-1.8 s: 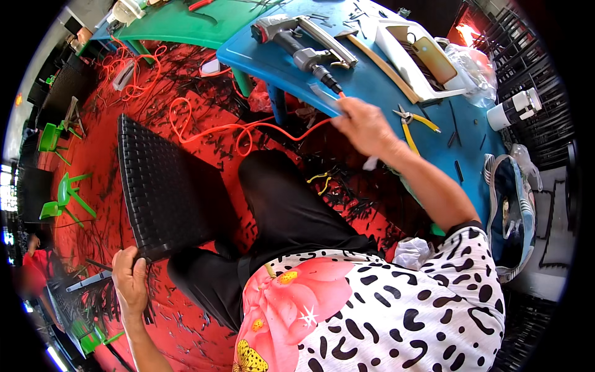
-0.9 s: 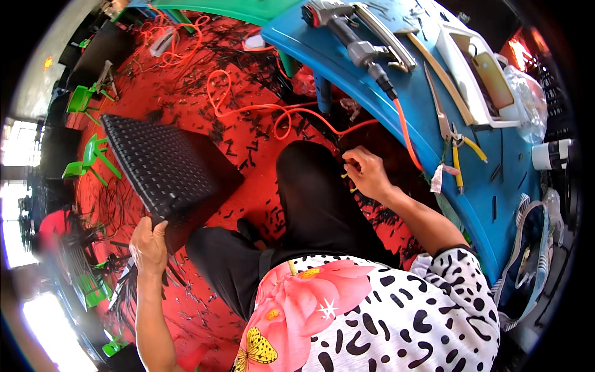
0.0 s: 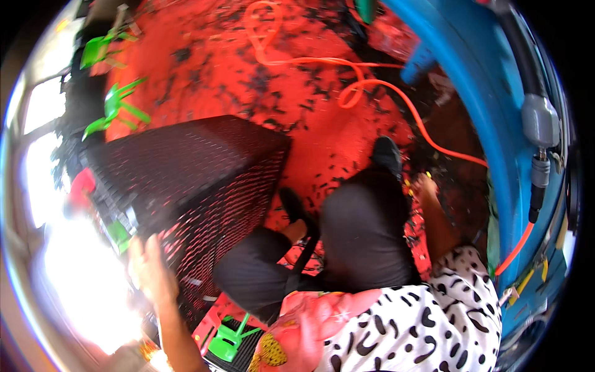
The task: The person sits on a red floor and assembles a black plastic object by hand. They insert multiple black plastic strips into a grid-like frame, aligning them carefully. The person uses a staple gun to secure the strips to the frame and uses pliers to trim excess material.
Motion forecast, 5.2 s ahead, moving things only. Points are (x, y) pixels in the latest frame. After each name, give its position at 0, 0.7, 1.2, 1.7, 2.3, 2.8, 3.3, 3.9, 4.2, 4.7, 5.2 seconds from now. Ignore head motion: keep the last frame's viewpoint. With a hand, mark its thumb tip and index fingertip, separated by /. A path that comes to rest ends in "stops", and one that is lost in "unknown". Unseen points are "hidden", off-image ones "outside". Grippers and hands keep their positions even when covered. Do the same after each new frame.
black woven wicker frame: (191, 195) (159, 235) (163, 271) (170, 275) (191, 262) (190, 264) (190, 261) (196, 255) (196, 264) (185, 279) (200, 281)
yellow and black long-nose pliers: (427, 177) (301, 324) (214, 334) (231, 328) (264, 297) (256, 288) (250, 306) (244, 323) (242, 326) (234, 340) (249, 342)
left hand: (148, 241)/(142, 235) (194, 254)/(153, 228) (231, 303)/(214, 296) (243, 320)/(229, 307) (231, 294)/(188, 274) (229, 295)/(187, 280) (232, 296)/(190, 281) (232, 283)/(177, 270) (227, 281)/(156, 273) (225, 291)/(148, 276) (189, 293)/(191, 287)
right hand: (426, 174)/(424, 180) (318, 315)/(301, 278) (246, 339)/(258, 327) (257, 348)/(224, 290) (287, 313)/(268, 281) (278, 302)/(261, 278) (275, 311)/(265, 302) (270, 334)/(259, 324) (260, 337)/(252, 326) (253, 353)/(249, 343) (264, 364)/(249, 342)

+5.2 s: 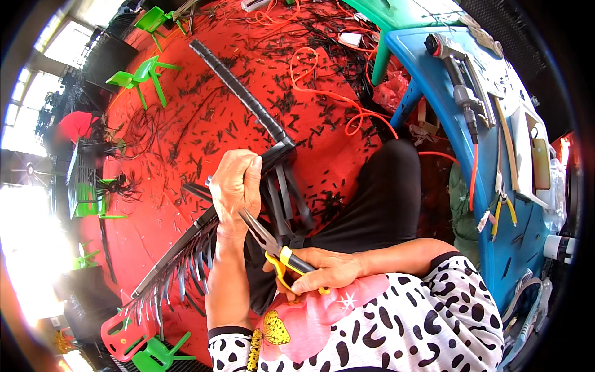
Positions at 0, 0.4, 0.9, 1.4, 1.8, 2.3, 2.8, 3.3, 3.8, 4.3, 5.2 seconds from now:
black woven wicker frame: (279, 144) (273, 135) (269, 129) (267, 130) (268, 134) (266, 128) (266, 129) (253, 107) (255, 110) (256, 104) (254, 102)
yellow and black long-nose pliers: (280, 254) (368, 187) (398, 166) (422, 168) (483, 169) (499, 183) (500, 188) stops
left hand: (255, 159)/(253, 161) (240, 166)/(239, 177) (233, 168)/(230, 176) (246, 159)/(245, 142) (251, 152)/(248, 148) (253, 144)/(248, 144) (247, 146)/(254, 159) (274, 134)/(272, 158) (257, 137)/(259, 145) (274, 143)/(261, 122) (267, 127)/(251, 113)
right hand: (294, 288)/(268, 272) (360, 221)/(341, 192) (389, 189)/(374, 165) (414, 186)/(400, 163) (476, 182)/(491, 160) (498, 182)/(507, 168) (279, 124)/(265, 110) (265, 129)/(262, 117) (281, 137)/(269, 114) (286, 140)/(275, 118) (279, 129)/(269, 119)

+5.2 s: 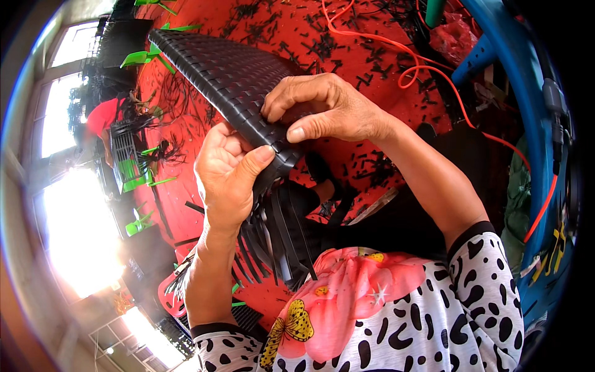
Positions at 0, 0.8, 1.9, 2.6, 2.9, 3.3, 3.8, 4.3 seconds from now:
black woven wicker frame: (246, 104) (242, 107) (236, 103) (229, 100) (225, 97) (228, 100) (230, 102) (234, 107)
left hand: (269, 145)/(249, 115) (267, 167)/(254, 149) (240, 149)/(230, 162) (258, 160)/(238, 162) (251, 157)/(231, 157) (260, 155)/(245, 156) (253, 147)/(247, 150) (251, 145)/(250, 158)
right hand: (287, 144)/(275, 123) (274, 164)/(270, 131) (265, 155)/(258, 110) (258, 159)/(250, 111) (252, 140)/(246, 106) (248, 146)/(247, 106) (255, 115)/(253, 114) (258, 134)/(257, 122)

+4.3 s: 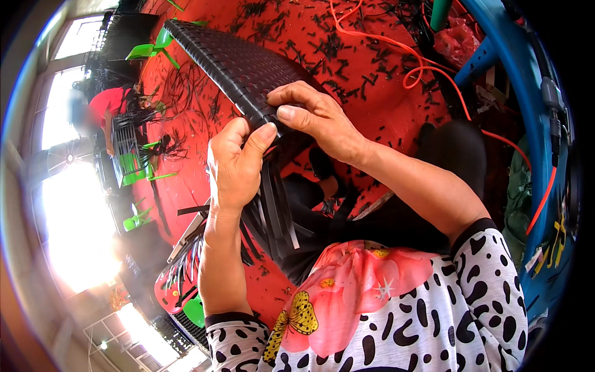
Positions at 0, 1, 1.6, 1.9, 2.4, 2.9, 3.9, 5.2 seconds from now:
black woven wicker frame: (253, 88) (252, 101) (246, 123) (260, 138) (269, 168) (265, 171) (291, 149) (272, 162)
left hand: (269, 124)/(265, 140) (260, 122)/(259, 149) (252, 162)/(242, 170) (254, 184)/(239, 188) (245, 211)/(229, 207) (202, 205)/(221, 210) (222, 116)/(242, 142) (264, 211)/(246, 193)
right hand: (276, 114)/(272, 106) (266, 131)/(267, 111) (263, 137)/(266, 125) (234, 108)/(231, 80) (213, 152)/(219, 144) (222, 167)/(222, 156) (248, 114)/(249, 112) (224, 138)/(219, 143)

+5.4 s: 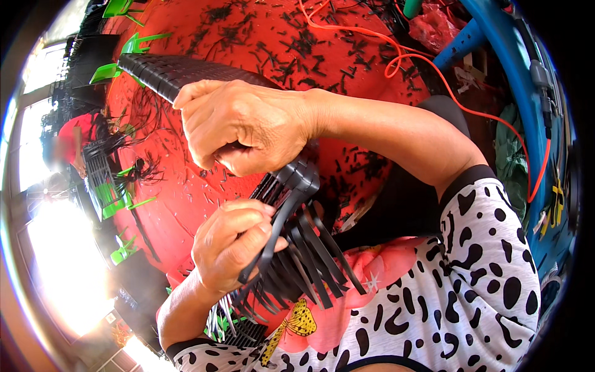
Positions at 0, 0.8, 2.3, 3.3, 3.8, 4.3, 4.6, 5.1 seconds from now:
black woven wicker frame: (297, 177) (313, 188) (270, 139) (238, 111) (235, 109) stops
left hand: (291, 240)/(272, 226) (319, 271)/(291, 254) (194, 162)/(224, 194) (185, 148)/(214, 155) (260, 166)/(251, 148) (251, 154)/(246, 159) (256, 157)/(247, 160) (254, 160)/(246, 162)
right hand: (226, 163)/(226, 163) (239, 183)/(243, 176) (301, 181)/(242, 109) (271, 132)/(244, 111) (266, 123)/(242, 111) (271, 133)/(242, 110) stops

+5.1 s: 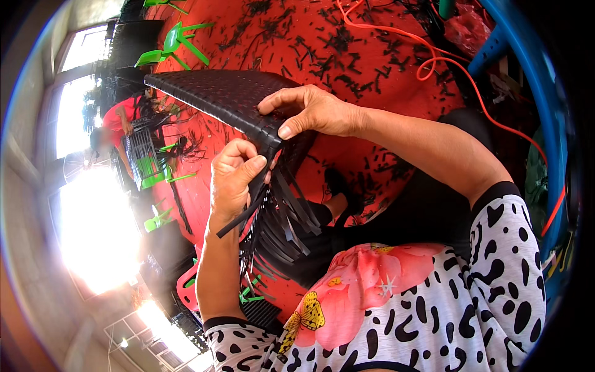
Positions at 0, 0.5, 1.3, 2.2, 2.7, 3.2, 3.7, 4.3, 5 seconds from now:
black woven wicker frame: (249, 110) (250, 110) (248, 112) (281, 239) (286, 238) (284, 240) (280, 246) (283, 254) (286, 272)
right hand: (278, 134)/(259, 114) (277, 137)/(258, 114) (272, 145)/(262, 117) (280, 233)/(240, 216) (297, 231)/(276, 204) (299, 234)/(274, 207) (296, 255)/(278, 214) (300, 256)/(261, 232) (301, 268)/(280, 264)

